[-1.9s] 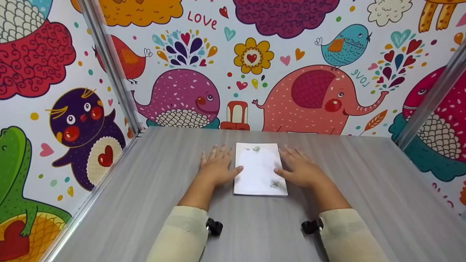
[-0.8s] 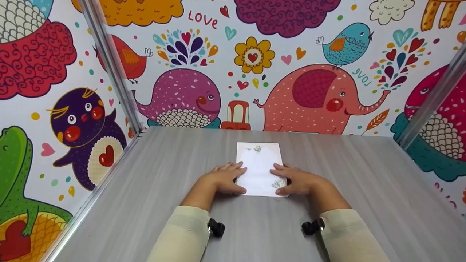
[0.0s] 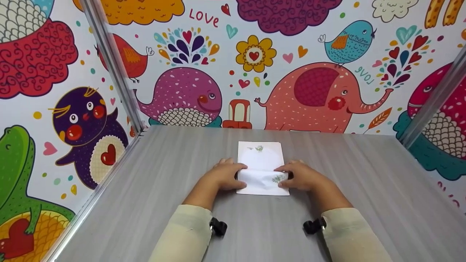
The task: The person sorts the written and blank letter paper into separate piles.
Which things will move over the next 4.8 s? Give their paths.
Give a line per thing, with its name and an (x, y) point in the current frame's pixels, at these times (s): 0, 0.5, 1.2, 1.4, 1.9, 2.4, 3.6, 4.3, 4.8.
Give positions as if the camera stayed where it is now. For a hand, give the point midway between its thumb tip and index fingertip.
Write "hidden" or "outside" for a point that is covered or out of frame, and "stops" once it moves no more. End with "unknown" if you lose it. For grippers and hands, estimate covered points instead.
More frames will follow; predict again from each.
blank pale floral letter paper: (262, 166) (262, 166) (264, 157) (272, 156) (306, 159) (322, 170) stops
left hand: (247, 180) (244, 170) (241, 160) (248, 159) (279, 166) (298, 174) (276, 159) (242, 156) (250, 179)
right hand: (277, 182) (280, 170) (286, 167) (294, 165) (330, 166) (347, 174) (320, 160) (281, 159) (274, 182)

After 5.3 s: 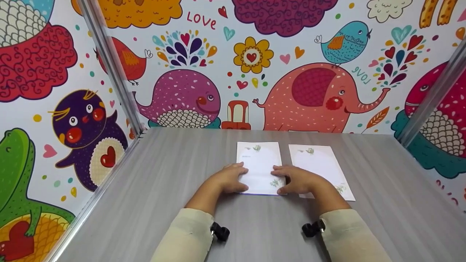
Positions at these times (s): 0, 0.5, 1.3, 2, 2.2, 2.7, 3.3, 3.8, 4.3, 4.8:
written pale floral letter paper: (261, 167) (260, 167) (260, 166) (259, 166) (258, 165) (234, 160) (207, 160) (202, 166) stops
left hand: (248, 183) (248, 181) (243, 171) (236, 168) (236, 166) (215, 161) (185, 162) (178, 169) (175, 164) (201, 156)
right hand: (273, 186) (273, 185) (278, 172) (281, 175) (280, 174) (258, 168) (230, 170) (225, 173) (224, 172) (246, 160)

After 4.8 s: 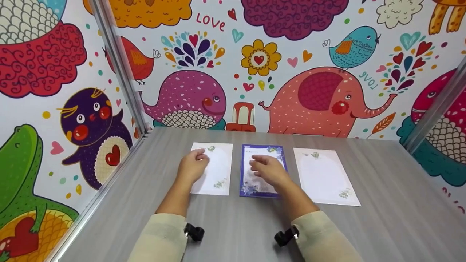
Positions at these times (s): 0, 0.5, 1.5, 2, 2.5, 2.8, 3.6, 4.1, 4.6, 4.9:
written purple-bordered letter paper: (264, 170) (264, 170) (264, 170) (265, 170) (265, 170) (265, 169) (266, 170) (267, 167) (259, 163) (247, 163)
left hand: (206, 157) (237, 157) (255, 183) unknown
right hand: (252, 162) (284, 161) (276, 184) (275, 185) (276, 184) (275, 182) (288, 172) (288, 170) (279, 167) (267, 166)

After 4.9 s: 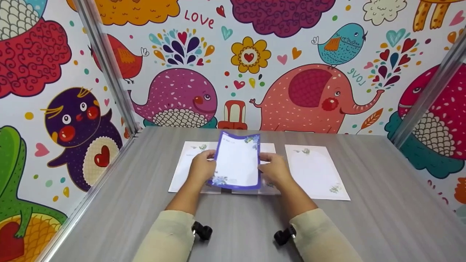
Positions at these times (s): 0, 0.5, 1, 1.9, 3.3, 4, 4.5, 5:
written purple-bordered letter paper: (237, 161) (211, 163) (200, 168) stops
blank pale floral letter paper: (268, 148) (268, 148) (268, 148) (268, 148) (268, 148) (257, 167) stops
left hand: (214, 159) (187, 162) (176, 166) (202, 156) (244, 172) (245, 182) (245, 181) (243, 172)
right hand: (258, 164) (235, 167) (222, 171) (242, 162) (271, 176) (272, 184) (271, 182) (273, 171)

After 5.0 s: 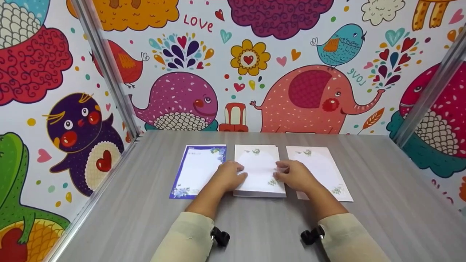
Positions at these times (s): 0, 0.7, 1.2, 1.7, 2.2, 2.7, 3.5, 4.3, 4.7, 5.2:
blank pale floral letter paper: (259, 168) (261, 167) (286, 165) (318, 171) (321, 173) (328, 173) stops
left hand: (245, 174) (238, 168) (263, 170) (294, 174) (298, 178) (294, 173) (244, 159) (243, 169) (248, 180) (246, 179)
right hand: (275, 173) (282, 170) (308, 167) (337, 173) (341, 173) unknown

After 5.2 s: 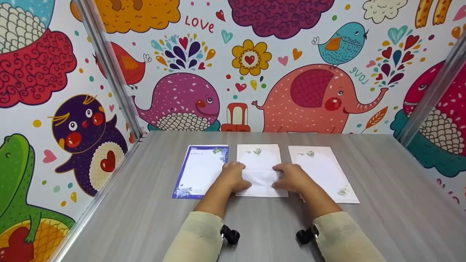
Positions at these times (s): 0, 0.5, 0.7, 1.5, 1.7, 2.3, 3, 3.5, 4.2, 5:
blank pale floral letter paper: (261, 170) (261, 171) (261, 172) (270, 167) (279, 166) (310, 169) (323, 173) stops
left hand: (248, 179) (244, 172) (240, 170) (246, 166) (255, 167) (284, 172) (298, 177) (292, 172) (248, 159) (246, 172)
right hand: (272, 181) (278, 172) (281, 172) (291, 166) (302, 165) (331, 169) (345, 170) (338, 164) (295, 158) (276, 176)

